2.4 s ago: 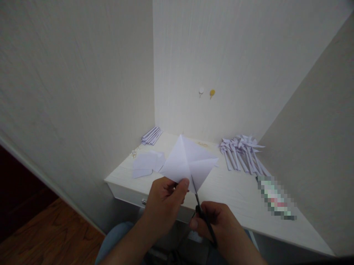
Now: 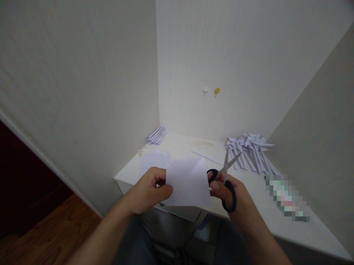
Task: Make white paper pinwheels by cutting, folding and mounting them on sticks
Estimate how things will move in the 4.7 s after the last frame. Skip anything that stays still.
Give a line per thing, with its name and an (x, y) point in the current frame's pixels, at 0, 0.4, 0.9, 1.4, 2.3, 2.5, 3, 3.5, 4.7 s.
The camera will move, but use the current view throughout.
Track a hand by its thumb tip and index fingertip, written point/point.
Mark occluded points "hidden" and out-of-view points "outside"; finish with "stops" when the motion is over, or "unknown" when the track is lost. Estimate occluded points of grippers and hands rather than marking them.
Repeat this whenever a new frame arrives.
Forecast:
creased white paper square: (188, 180) (197, 171) (194, 171) (184, 157) (185, 159) (185, 159) (188, 166) (187, 166) (174, 159)
black-handled scissors: (224, 176) (223, 176) (218, 177) (202, 207) (201, 203) (200, 203) (198, 200) (199, 200) hidden
left hand: (174, 191)/(173, 199) (189, 183)/(187, 178) (195, 181)/(191, 198) (184, 170)/(182, 188) (185, 173)/(182, 193) (185, 173)/(182, 193) (188, 178)/(183, 197) (188, 177)/(182, 197) (172, 171)/(169, 186)
right hand: (206, 182)/(205, 182) (206, 175)/(206, 181) (203, 179)/(203, 188) (188, 224)/(200, 225) (189, 217)/(202, 226) (189, 216)/(203, 226) (187, 212)/(198, 218) (187, 210)/(201, 220) unknown

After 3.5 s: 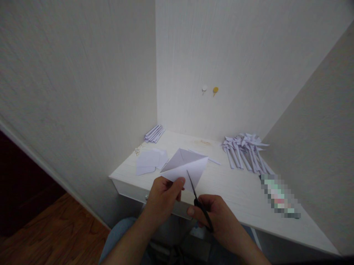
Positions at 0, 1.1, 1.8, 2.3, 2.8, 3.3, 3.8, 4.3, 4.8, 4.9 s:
creased white paper square: (185, 166) (171, 159) (187, 170) (183, 162) stops
black-handled scissors: (197, 199) hidden (213, 171) (209, 194) (193, 209) (193, 209) (193, 207) stops
left hand: (186, 177)/(179, 197) (170, 171)/(166, 186) (184, 180)/(183, 182) (180, 170)/(180, 183) (181, 171)/(181, 185) (181, 171)/(181, 187) (181, 171)/(181, 187) (182, 175)/(181, 193) stops

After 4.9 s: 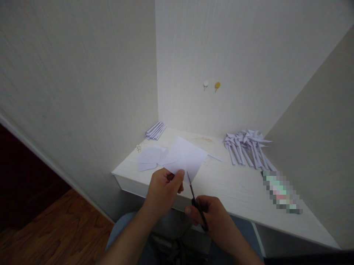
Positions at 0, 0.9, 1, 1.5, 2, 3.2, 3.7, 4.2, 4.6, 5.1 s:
creased white paper square: (183, 158) (186, 161) (186, 161) (186, 161) (186, 162) (193, 167) (204, 157) (216, 142) (229, 124) (226, 125)
black-handled scissors: (194, 199) (195, 194) (195, 194) (195, 194) (195, 194) (223, 180) stops
left hand: (184, 170)/(182, 189) (186, 173)/(184, 191) (186, 173)/(184, 192) (187, 173)/(184, 192) (187, 173)/(184, 192) (198, 175)/(194, 189) (210, 164)/(207, 176) (210, 137)/(206, 137) (225, 123)/(224, 111) (228, 123)/(225, 126)
right hand: (184, 209)/(197, 218) (184, 203)/(195, 212) (184, 202)/(196, 213) (185, 203)/(196, 213) (185, 203)/(196, 212) (224, 193)/(231, 193) (223, 170)/(221, 169) (221, 147)/(220, 148) (236, 129)/(233, 131) (230, 120)/(231, 120)

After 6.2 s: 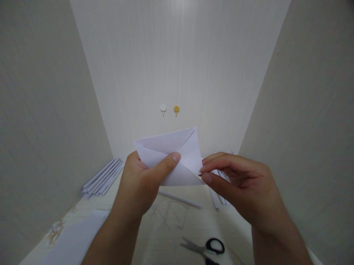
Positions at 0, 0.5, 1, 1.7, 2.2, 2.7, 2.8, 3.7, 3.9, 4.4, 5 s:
creased white paper square: (174, 155) (176, 155) (175, 154) (175, 154) (176, 156) (186, 176) (186, 175) (177, 155) (178, 156) stops
right hand: (202, 174)/(201, 173) (200, 176)/(201, 176) (202, 173)/(202, 174) (200, 169)/(209, 169) (201, 172)/(209, 165) (206, 166)/(211, 152) (206, 166)/(208, 159) (202, 176)/(198, 176) (200, 179)/(198, 179) (197, 177)/(197, 179) (198, 176)/(198, 177)

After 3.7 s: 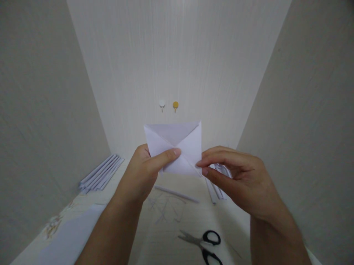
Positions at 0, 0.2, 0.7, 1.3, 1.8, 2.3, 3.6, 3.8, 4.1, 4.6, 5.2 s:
creased white paper square: (176, 148) (178, 149) (178, 149) (180, 150) (194, 135) (175, 138) (179, 148) (179, 148) (181, 149) (182, 149) (191, 157)
left hand: (182, 149)/(182, 145) (184, 151)/(183, 146) (185, 151)/(184, 151) (185, 151)/(183, 151) (181, 143)/(175, 137) (184, 140)/(181, 139) (180, 151)/(178, 160) (181, 151)/(177, 161) (182, 152)/(178, 161) (184, 152)/(180, 157) (188, 158)/(183, 152)
right hand: (202, 168)/(198, 168) (200, 171)/(198, 171) (197, 169)/(197, 171) (198, 168)/(198, 169) (203, 156)/(211, 156) (183, 166)/(193, 165) (200, 170)/(200, 171) (199, 170)/(199, 171) (199, 171)/(198, 171) (198, 169)/(200, 166) (209, 159)/(217, 148)

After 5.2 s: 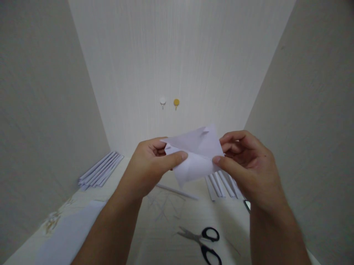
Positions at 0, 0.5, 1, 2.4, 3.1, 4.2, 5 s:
creased white paper square: (194, 154) (185, 146) (176, 146) (182, 149) (182, 149) (184, 169) outside
left hand: (191, 154)/(185, 149) (186, 150)/(185, 151) (182, 148)/(180, 145) (185, 155)/(185, 148) (185, 154)/(186, 147) (187, 170)/(183, 170) outside
right hand: (211, 156)/(220, 145) (204, 158)/(215, 153) (204, 165)/(195, 163) (201, 174)/(199, 171) (200, 169)/(202, 170) (206, 184)/(213, 184) outside

